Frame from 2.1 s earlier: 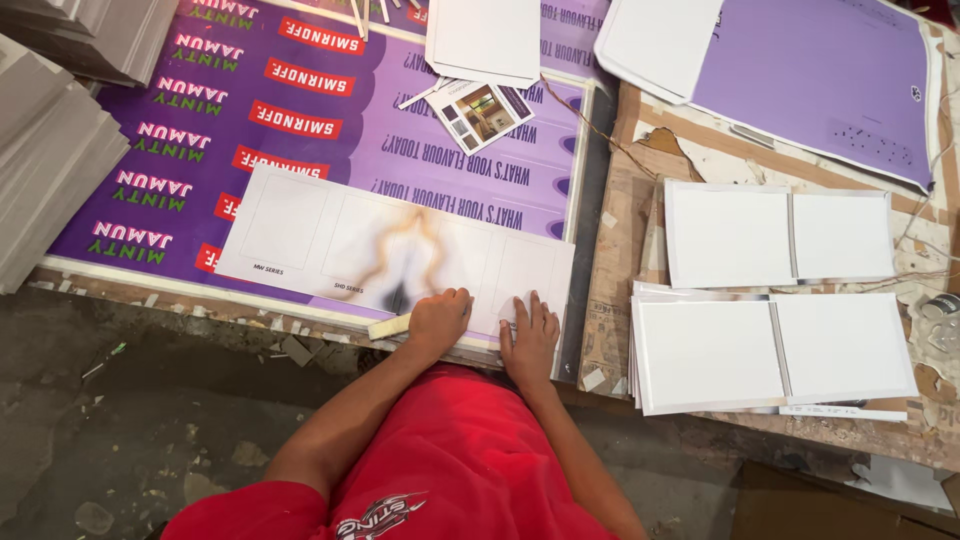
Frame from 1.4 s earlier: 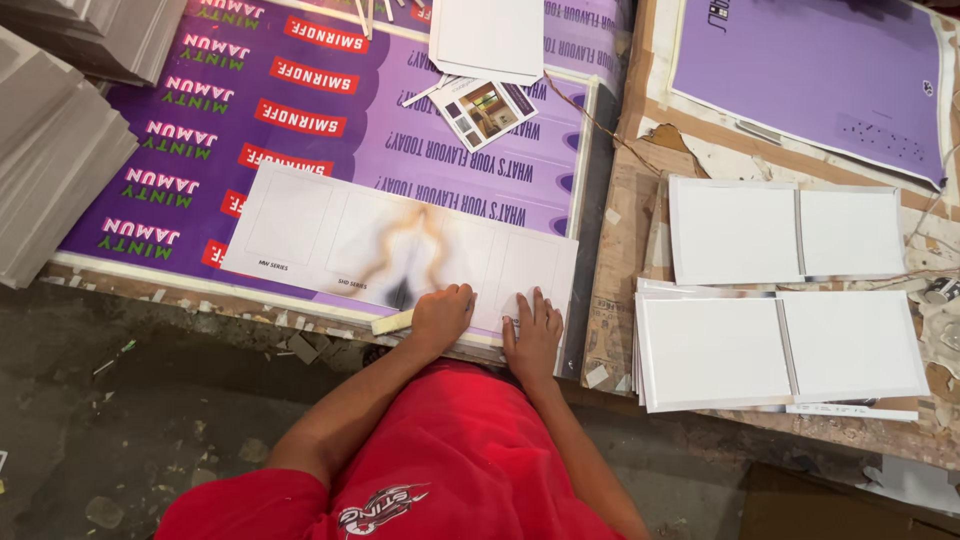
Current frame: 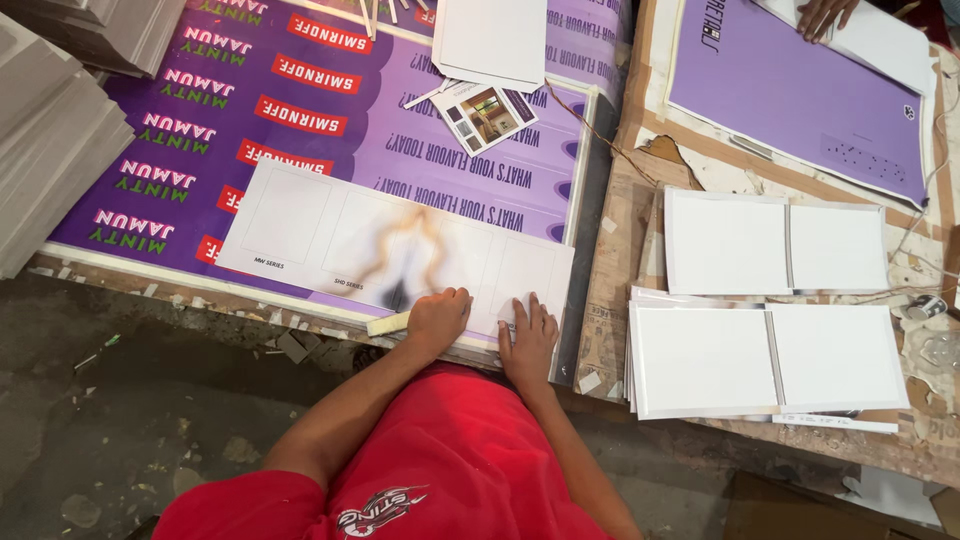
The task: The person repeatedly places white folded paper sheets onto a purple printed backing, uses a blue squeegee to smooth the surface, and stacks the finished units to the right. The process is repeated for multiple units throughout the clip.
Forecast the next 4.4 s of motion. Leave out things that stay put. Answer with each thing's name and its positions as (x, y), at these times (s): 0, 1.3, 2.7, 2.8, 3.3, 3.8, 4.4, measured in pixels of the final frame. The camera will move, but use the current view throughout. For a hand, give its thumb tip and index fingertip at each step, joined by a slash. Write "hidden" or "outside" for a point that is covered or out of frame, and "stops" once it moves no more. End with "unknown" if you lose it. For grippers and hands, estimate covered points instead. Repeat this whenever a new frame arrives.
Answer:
blue squeegee with cream handle: (408, 320) (412, 318) (415, 330) (417, 331) (418, 336) (421, 342) (444, 315)
white two-panel folded sheet: (783, 245) (783, 245) (772, 254) (769, 256) (770, 250) (780, 242) (717, 216)
left hand: (470, 301)/(459, 305) (476, 300)/(464, 306) (476, 315)/(465, 319) (477, 315)/(465, 319) (477, 322)/(463, 325) (480, 326)/(464, 329) (480, 303)/(474, 313)
right hand: (503, 324)/(517, 302) (508, 320)/(521, 300) (642, 265)/(646, 259) (638, 268)/(642, 260) (634, 242)/(641, 228) (644, 221)/(668, 199) (579, 195)/(603, 166)

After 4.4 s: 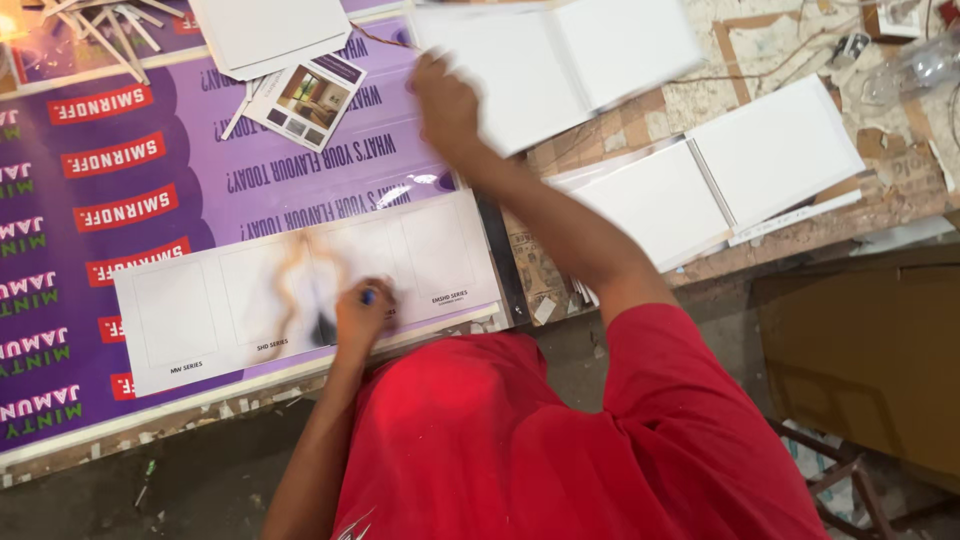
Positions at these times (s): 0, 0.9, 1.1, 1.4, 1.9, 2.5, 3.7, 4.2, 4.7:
blue squeegee with cream handle: (360, 306) (256, 315) (236, 317) (372, 318) (186, 321) (178, 313) (331, 315) (305, 329) (327, 335)
white two-panel folded sheet: (564, 63) (300, 239) (295, 243) (286, 239) (265, 229) (265, 247) (249, 273) (258, 305) (258, 305)
left hand: (387, 277)/(391, 286) (103, 308)/(61, 299) (221, 293)/(192, 281) (371, 305)/(377, 305) (197, 324)/(183, 328) (187, 319)/(169, 319) (340, 313)/(311, 292) (303, 332)/(285, 299) (194, 348)/(199, 355)
right hand: (430, 108)/(436, 61) (437, 253)/(423, 182) (429, 221)/(451, 152) (432, 219)/(448, 162) (440, 224)/(449, 176) (460, 201)/(487, 189) (326, 282)/(310, 250) (324, 282)/(323, 253) (339, 287)/(339, 257)

